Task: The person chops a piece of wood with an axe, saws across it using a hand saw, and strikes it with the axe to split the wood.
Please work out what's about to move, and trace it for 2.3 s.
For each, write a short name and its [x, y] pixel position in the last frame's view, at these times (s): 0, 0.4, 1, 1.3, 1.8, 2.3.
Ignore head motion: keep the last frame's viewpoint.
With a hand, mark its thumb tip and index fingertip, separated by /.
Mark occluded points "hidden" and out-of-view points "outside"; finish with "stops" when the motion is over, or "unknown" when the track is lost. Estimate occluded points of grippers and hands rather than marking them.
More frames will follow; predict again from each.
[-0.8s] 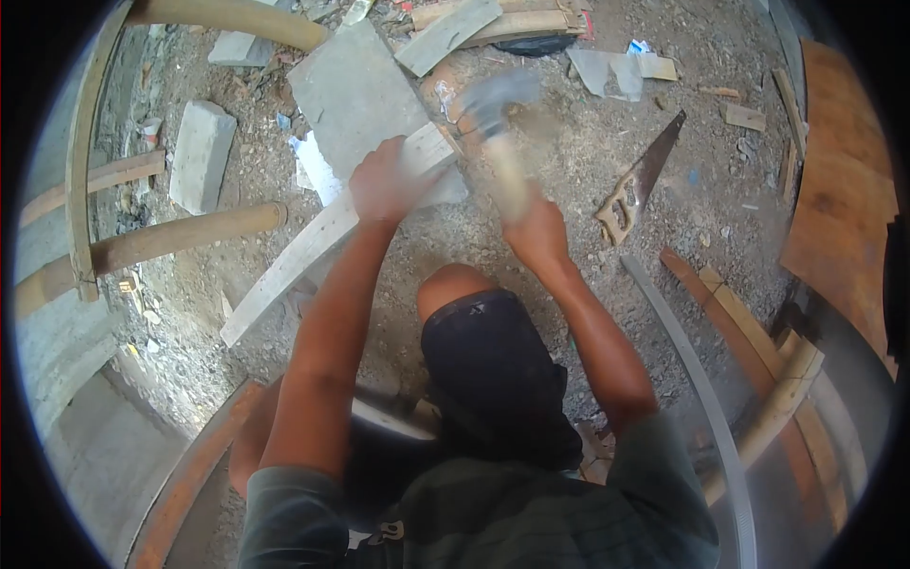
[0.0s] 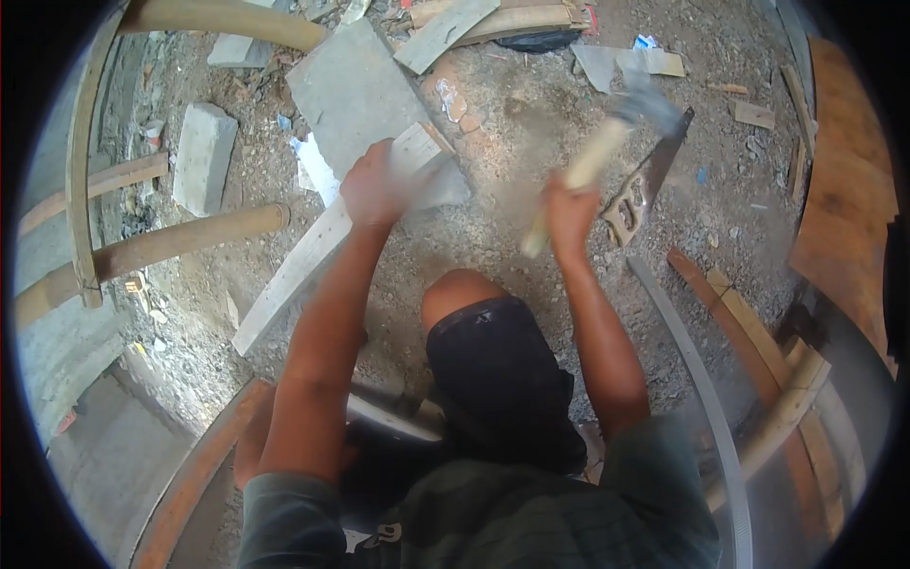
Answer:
axe with pale wooden handle: [603, 148] [590, 151] [546, 148] [471, 179] [525, 148] [566, 139]
long pale wooden plank: [330, 230] [324, 233] [318, 238] [315, 241] stops
right hand: [547, 175]/[560, 167] [537, 174]/[550, 164] [534, 191]/[542, 177] [502, 214]/[514, 192] [510, 203]/[519, 185] [514, 171]/[531, 158]

